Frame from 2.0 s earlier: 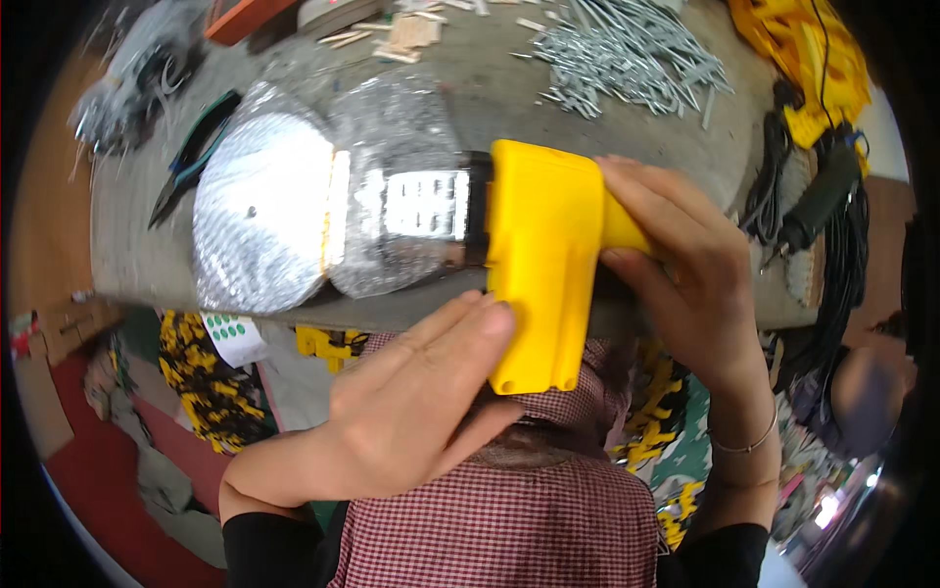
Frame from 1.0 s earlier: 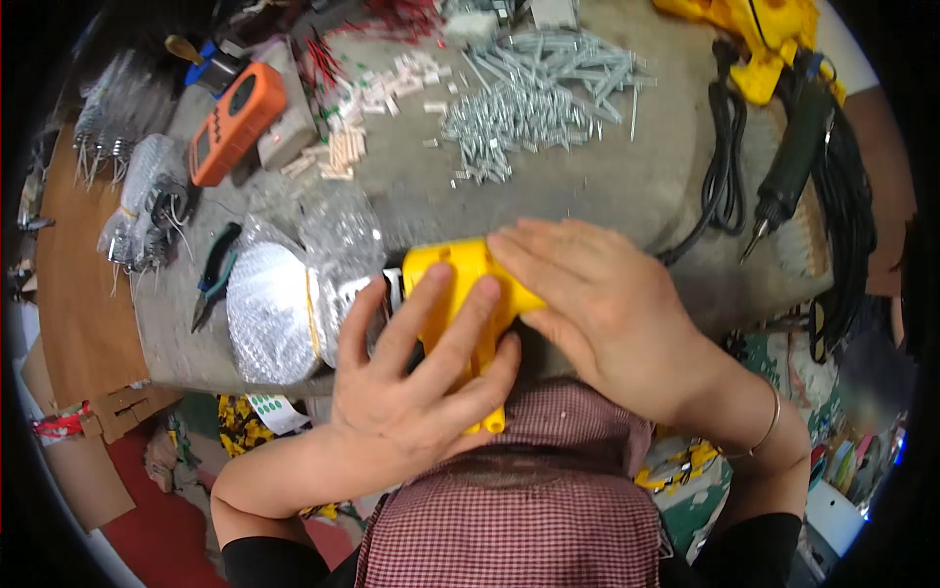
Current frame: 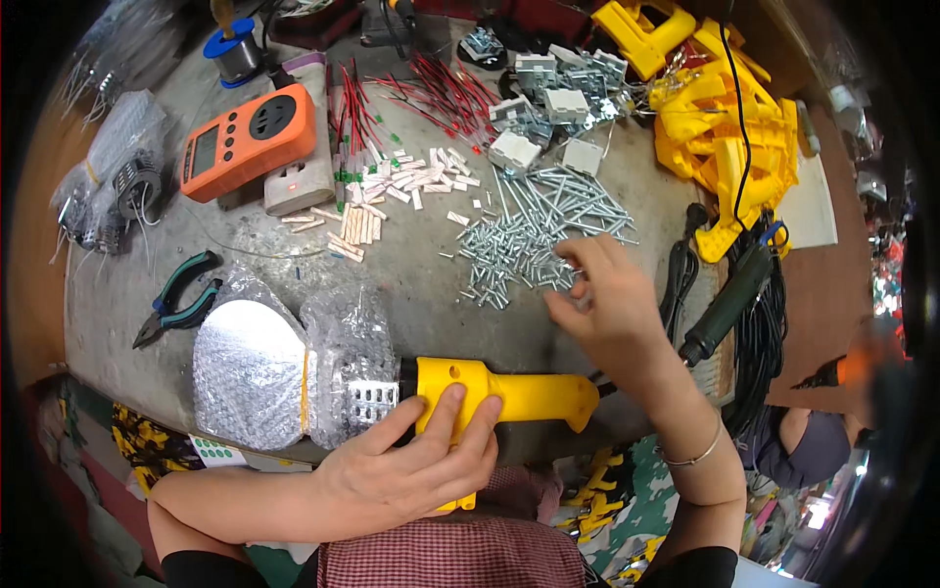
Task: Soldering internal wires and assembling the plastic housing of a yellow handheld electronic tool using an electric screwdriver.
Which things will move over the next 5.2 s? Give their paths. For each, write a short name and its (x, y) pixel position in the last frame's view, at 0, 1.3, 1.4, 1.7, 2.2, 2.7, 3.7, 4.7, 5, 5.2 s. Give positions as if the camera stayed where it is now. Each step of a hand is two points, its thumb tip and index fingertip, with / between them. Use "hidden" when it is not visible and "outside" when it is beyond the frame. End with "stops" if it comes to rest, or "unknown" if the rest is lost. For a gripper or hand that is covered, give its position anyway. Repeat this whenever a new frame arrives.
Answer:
short silver screw: hidden hidden hidden hidden hidden (568, 337) (568, 337) (575, 316) hidden hidden
right hand: (562, 292)/(566, 255) (479, 371)/(478, 363) (484, 370)/(481, 361) (542, 363)/(532, 350) (595, 386)/(585, 366) (600, 392)/(591, 378) (595, 415)/(593, 403) (560, 309)/(563, 294) (515, 491)/(516, 477) (482, 510)/(488, 503)

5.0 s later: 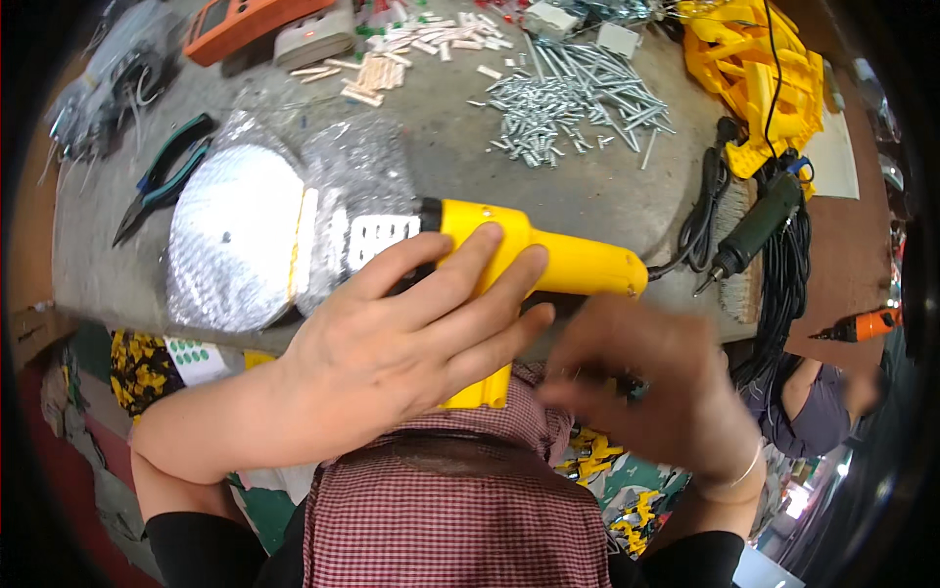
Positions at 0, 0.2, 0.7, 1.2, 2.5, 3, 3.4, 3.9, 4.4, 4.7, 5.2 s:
yellow handheld tool with bubble-wrapped heating plate: (458, 247) (465, 246) (459, 252) (456, 247) (483, 263) (493, 262) (493, 262) (486, 261) (454, 259) (447, 266) (461, 280)
dark green electric screwdriver: (759, 225) (759, 225) (759, 225) (759, 225) (759, 225) (759, 225) (759, 225) (759, 225) (798, 243) (833, 295) (806, 271)
long silver screw: hidden hidden hidden hidden (557, 314) (519, 296) hidden hidden hidden hidden hidden
long silver screw: hidden hidden hidden hidden (476, 189) (575, 225) hidden hidden hidden hidden hidden
left hand: (454, 357)/(519, 315) (449, 347)/(536, 311) (425, 363)/(543, 309) (456, 416)/(532, 299) (504, 216)/(504, 205) (522, 244)/(576, 198) (519, 226)/(567, 203) (545, 308)/(582, 230) (560, 309)/(584, 259) (562, 307)/(581, 263) (581, 304)/(586, 283)
right hand: (556, 387)/(563, 362) (508, 420)/(519, 407) (442, 435)/(449, 417) (591, 229)/(595, 211) (558, 327)/(581, 306) (529, 294)/(543, 292) (588, 380)/(603, 330) (647, 271)/(662, 251) (800, 261)/(794, 229) (886, 355)/(856, 245) (866, 374)/(830, 257)

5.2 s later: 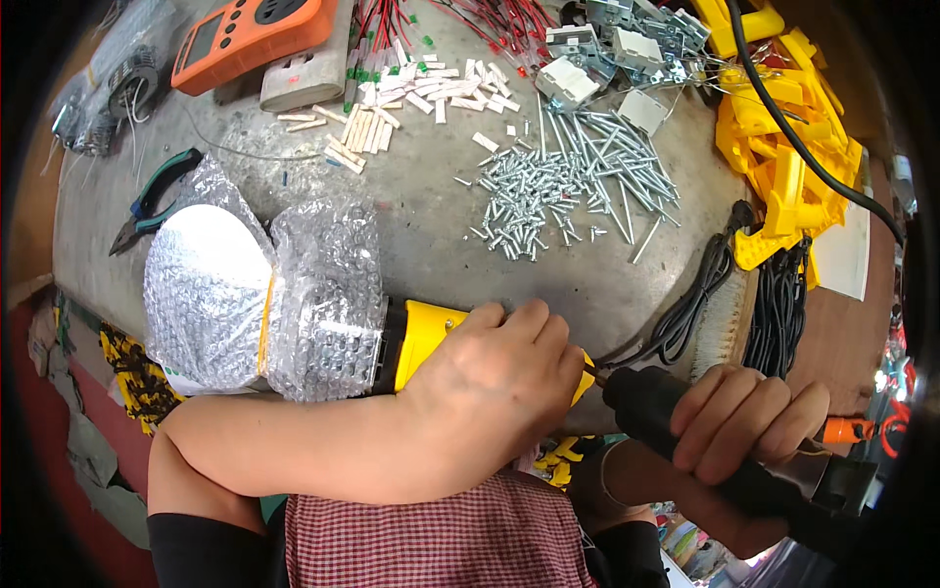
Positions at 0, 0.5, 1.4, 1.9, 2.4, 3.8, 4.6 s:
yellow handheld tool with bubble-wrapped heating plate: (423, 350) (423, 337) (441, 340) (481, 316) (484, 316) (430, 335) (409, 339)
dark green electric screwdriver: (734, 459) (703, 496) (687, 527) outside outside (720, 558) (677, 327)
left hand: (534, 390)/(541, 372) (531, 379)/(537, 360) (423, 439)/(480, 413) (455, 407)/(495, 381) (460, 412)/(484, 386) (436, 478)/(484, 413) (379, 391)/(371, 278)
right hand: (756, 559)/(779, 433) outside/(749, 501) unknown

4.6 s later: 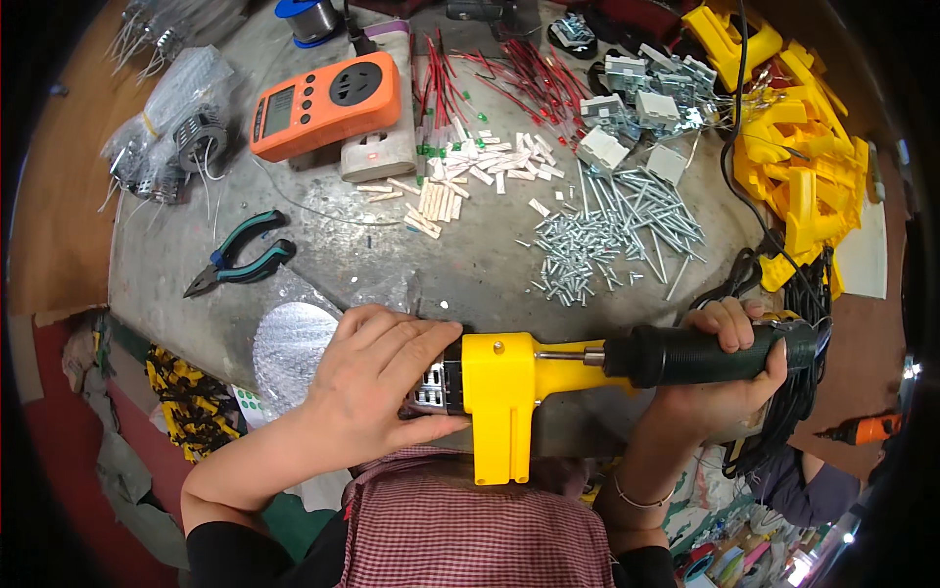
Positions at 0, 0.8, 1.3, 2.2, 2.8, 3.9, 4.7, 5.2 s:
yellow handheld tool with bubble-wrapped heating plate: (485, 376) (488, 391) (485, 380) (482, 370) (476, 379) (458, 381) (498, 383) (517, 399)
dark green electric screwdriver: (708, 354) (706, 368) (703, 354) (696, 393) (686, 393) (668, 411) (763, 422) (737, 393)
left hand: (456, 421)/(453, 326) (457, 431)/(456, 338) (455, 423)/(456, 334) (456, 425)/(457, 328) (454, 424)/(467, 331) (443, 420)/(464, 338) (479, 439)/(489, 333) (554, 399)/(522, 334)
right hand: (786, 345)/(764, 311) (784, 331)/(756, 306) (793, 328)/(763, 295) (774, 390)/(754, 360) (767, 389)/(747, 353) (766, 404)/(741, 366) (842, 465)/(835, 393) (710, 474)/(671, 410)

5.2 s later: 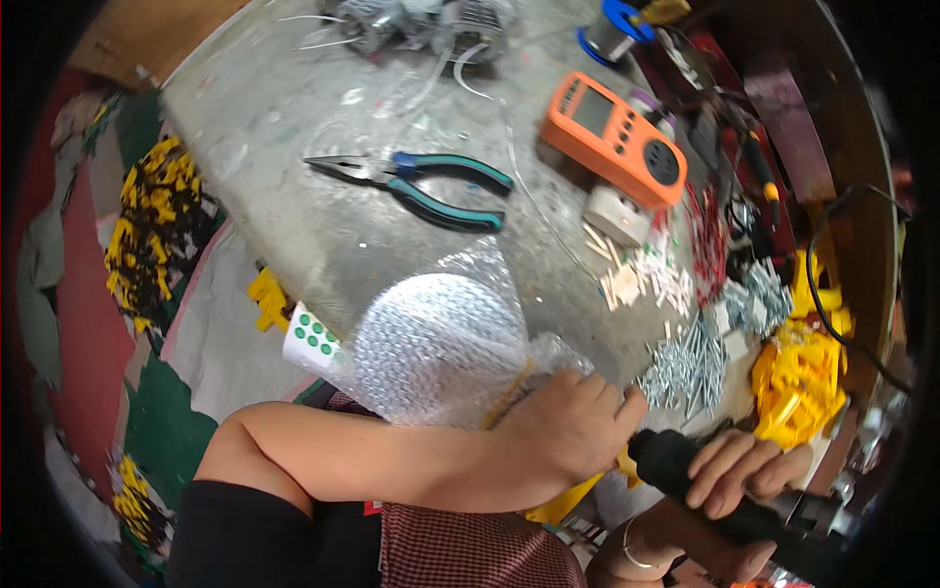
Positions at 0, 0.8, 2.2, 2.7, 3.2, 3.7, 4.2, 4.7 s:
yellow handheld tool with bubble-wrapped heating plate: (566, 448) (573, 420) (518, 281) (525, 276) (504, 267) stops
dark green electric screwdriver: (727, 497) (753, 508) (703, 500) stops
left hand: (605, 461)/(621, 407) (452, 461)/(531, 391) (380, 160)/(340, 141) (265, 232)/(243, 209) (359, 379)/(372, 345) (351, 385)/(359, 358) stops
right hand: (756, 511)/(757, 479) (768, 502)/(775, 496) (682, 180)/(700, 172) (680, 178)/(689, 159) (368, 371)/(377, 357) (369, 387)/(368, 373) (367, 386)/(366, 379) (372, 383)/(364, 368)

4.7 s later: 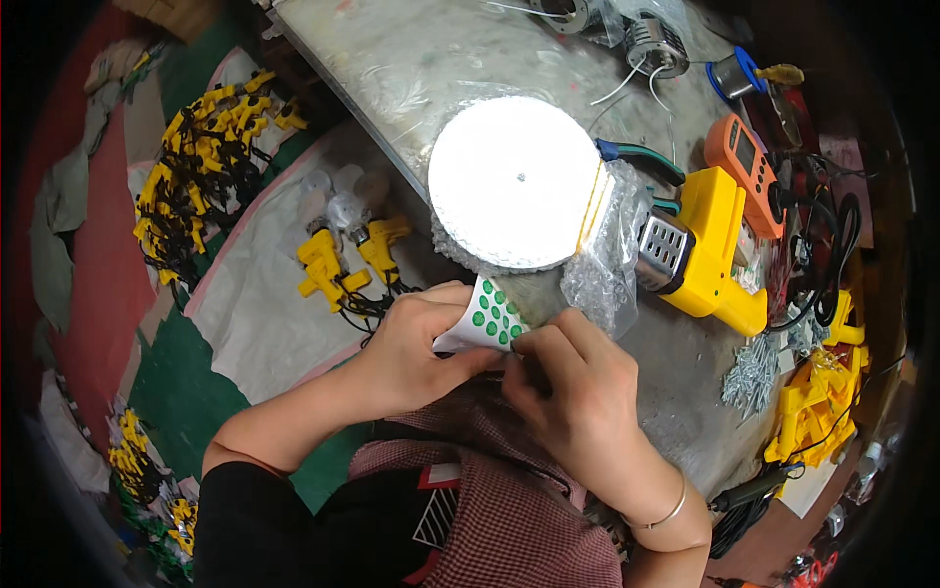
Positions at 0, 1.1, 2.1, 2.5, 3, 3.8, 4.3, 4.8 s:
yellow handheld tool with bubble-wrapped heating plate: (699, 265) (667, 259) (541, 60) (355, 247) (357, 235) (357, 235) (357, 235) hidden
bubble-wrapped heating plate with rubber band: outside outside outside outside outside outside (632, 368) (686, 405)
left hand: (491, 358)/(509, 331) (529, 295)/(538, 141) (724, 194)/(770, 53) (350, 269)/(366, 250) (384, 301)/(388, 297) outside (634, 385)/(611, 289) (632, 472)/(699, 465)
right hand: (523, 363)/(528, 347) (774, 247)/(777, 222) unknown

